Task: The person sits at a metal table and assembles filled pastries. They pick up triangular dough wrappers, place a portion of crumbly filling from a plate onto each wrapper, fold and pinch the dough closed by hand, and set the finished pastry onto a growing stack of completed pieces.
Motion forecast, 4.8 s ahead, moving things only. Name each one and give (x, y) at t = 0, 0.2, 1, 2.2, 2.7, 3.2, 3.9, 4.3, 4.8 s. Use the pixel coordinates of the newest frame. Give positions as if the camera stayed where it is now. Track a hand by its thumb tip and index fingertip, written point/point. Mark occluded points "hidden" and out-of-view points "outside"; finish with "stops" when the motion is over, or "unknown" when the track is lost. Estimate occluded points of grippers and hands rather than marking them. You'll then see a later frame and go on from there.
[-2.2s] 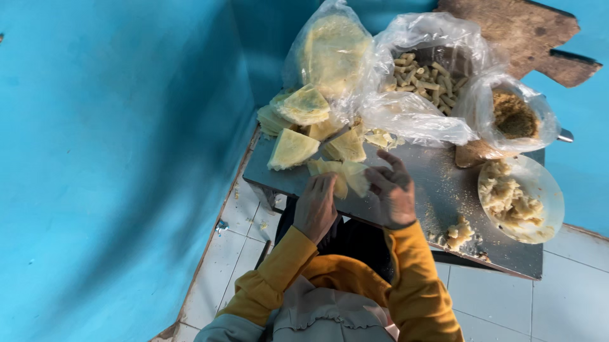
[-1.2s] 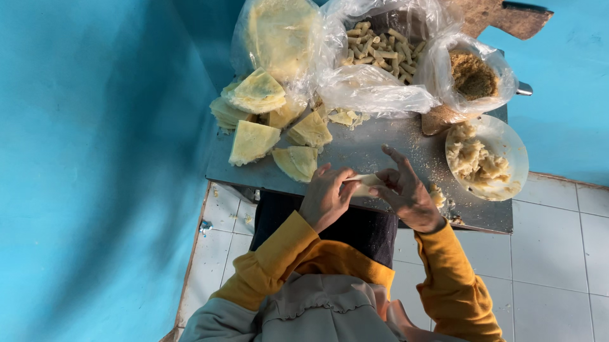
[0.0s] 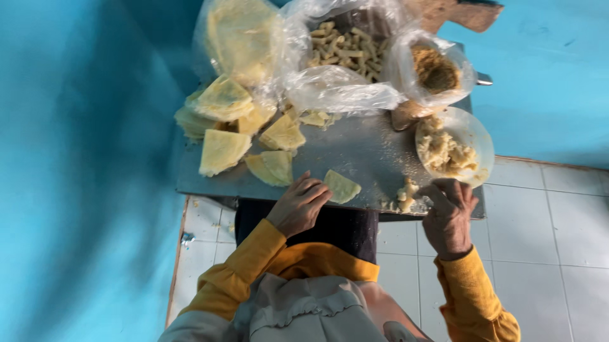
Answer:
left hand: (321, 204)/(328, 194) (324, 206)/(330, 195) (327, 204)/(332, 194) (326, 205)/(327, 199) (327, 202)/(329, 196) (329, 202)/(331, 197) (342, 207)/(342, 195) (334, 198)/(338, 190) (340, 199)/(338, 187)
right hand: (429, 204)/(414, 196) (358, 195)/(346, 178) (366, 192)/(347, 181) (432, 75)/(450, 62) (350, 198)/(339, 190) (366, 184)/(363, 173) (366, 185)/(358, 166) (349, 203)/(346, 177) (348, 194)/(347, 168)

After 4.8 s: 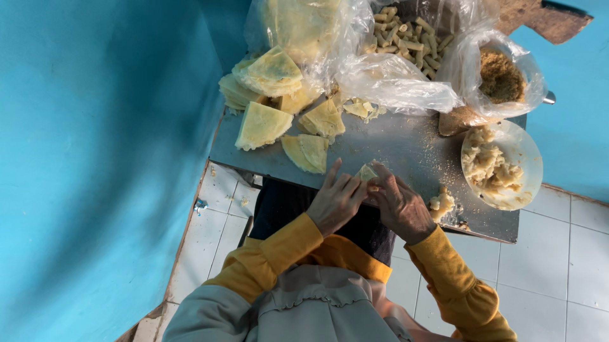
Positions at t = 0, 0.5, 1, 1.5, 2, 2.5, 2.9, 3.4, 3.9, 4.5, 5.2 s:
triangular dough wrapper: hidden hidden hidden hidden (316, 152) (343, 149) (370, 184) (369, 187) (369, 187) (371, 185) (374, 186)
left hand: (363, 196)/(363, 183) (360, 186)/(360, 182) (359, 190)/(361, 180) (366, 181)/(363, 154) (308, 169)/(307, 152) (303, 166)/(304, 157) (352, 208)/(357, 194) (350, 205)/(349, 195) (348, 203)/(358, 195) (353, 203)/(361, 194) (354, 204)/(362, 195)
right hand: (373, 193)/(378, 166) (376, 179)/(374, 156) (373, 181)/(374, 154) (377, 188)/(372, 155) (446, 94)/(454, 60) (353, 142)/(363, 111) (388, 199)/(398, 186) (466, 224)/(443, 201) (414, 200)/(389, 183) (390, 184)/(378, 179) (404, 185)/(383, 168)

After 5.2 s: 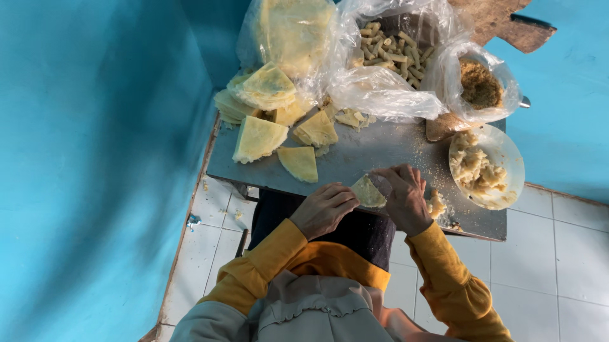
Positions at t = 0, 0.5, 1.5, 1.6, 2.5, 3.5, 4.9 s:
left hand: (350, 211)/(357, 202) (349, 211)/(356, 202) (350, 211)/(359, 201) (350, 210)/(359, 200) (341, 212)/(349, 205) (349, 198)/(344, 194) (357, 201)/(361, 190)
right hand: (396, 190)/(376, 175) (379, 199)/(371, 195) (374, 203)/(372, 188) (382, 213)/(376, 195) (449, 81)/(461, 61) (374, 201)/(364, 190) (370, 186)/(369, 166)

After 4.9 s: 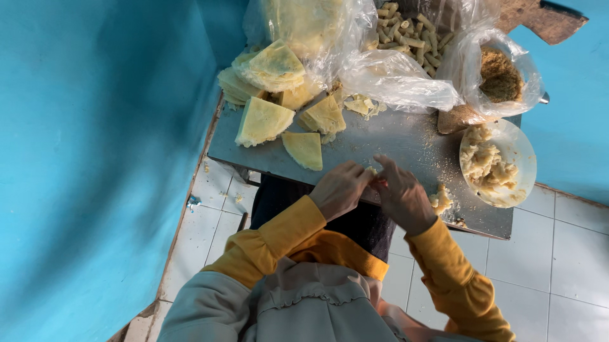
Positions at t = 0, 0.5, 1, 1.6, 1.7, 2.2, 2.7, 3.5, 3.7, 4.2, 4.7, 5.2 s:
triangular dough wrapper: (371, 174) (371, 174) (372, 173) (371, 173) (370, 173) (369, 168) (404, 13) hidden hidden hidden hidden hidden
triangular dough wrapper: hidden hidden hidden hidden hidden hidden hidden (328, 142) (363, 145) (361, 181) stops
left hand: (359, 192)/(365, 181) (361, 191)/(365, 181) (361, 185)/(364, 174) (360, 190)/(361, 181) (358, 192)/(359, 178) (346, 169)/(342, 137) (302, 160)/(300, 135) (302, 166)/(307, 154) (304, 164)/(307, 155) (345, 199)/(348, 187) (345, 199)/(347, 187) (348, 201)/(349, 192)
right hand: (374, 177)/(375, 156) (376, 186)/(381, 169) (376, 182)/(384, 162) (376, 180)/(381, 160) (374, 181)/(379, 163) (374, 171)/(382, 139) (414, 84)/(410, 58) (341, 137)/(349, 120) (382, 139)/(385, 118) (396, 204)/(388, 195) (452, 235)/(437, 208) (421, 198)/(394, 183)

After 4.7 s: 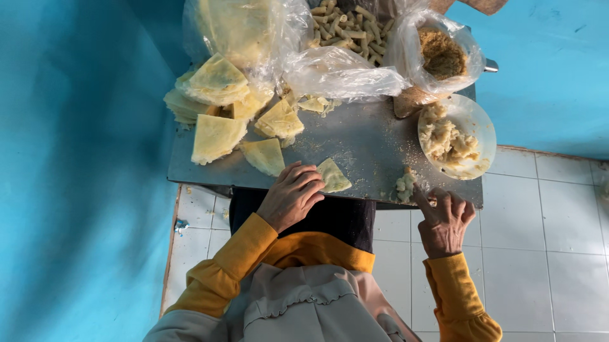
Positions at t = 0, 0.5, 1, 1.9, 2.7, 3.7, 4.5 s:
triangular dough wrapper: (332, 177) (336, 176) (339, 178) (335, 179) (335, 179) (338, 177) (339, 164)
left hand: (323, 198)/(323, 185) (326, 199)/(326, 189) (329, 198)/(327, 188) (323, 199)/(323, 192) (319, 182)/(312, 179) (323, 188)/(328, 178) (327, 183)/(329, 176)
right hand: (435, 213)/(415, 189) (396, 183)/(368, 173) (358, 173)/(347, 162) (420, 53)/(425, 34) (367, 141)/(372, 125) (359, 181)/(357, 162) (336, 176)/(337, 146)

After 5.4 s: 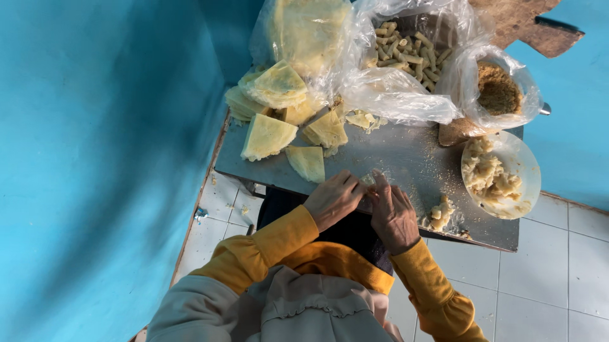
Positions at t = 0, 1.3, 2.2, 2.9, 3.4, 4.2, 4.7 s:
triangular dough wrapper: (368, 181) (443, 50) hidden hidden hidden hidden hidden
triangular dough wrapper: hidden hidden (358, 154) (367, 192) (359, 192) (365, 190) (364, 194)
left hand: (356, 196)/(357, 189) (310, 190)/(310, 167) (300, 183)/(303, 165) (351, 207)/(346, 202) (341, 209)/(346, 200) (350, 211)/(356, 199) (348, 210)/(352, 201)
right hand: (372, 194)/(379, 171) (442, 91)/(441, 59) (380, 148)/(387, 119) (475, 226)/(464, 203) (468, 232)/(449, 215) (380, 199)/(363, 181) (499, 95)/(497, 75)

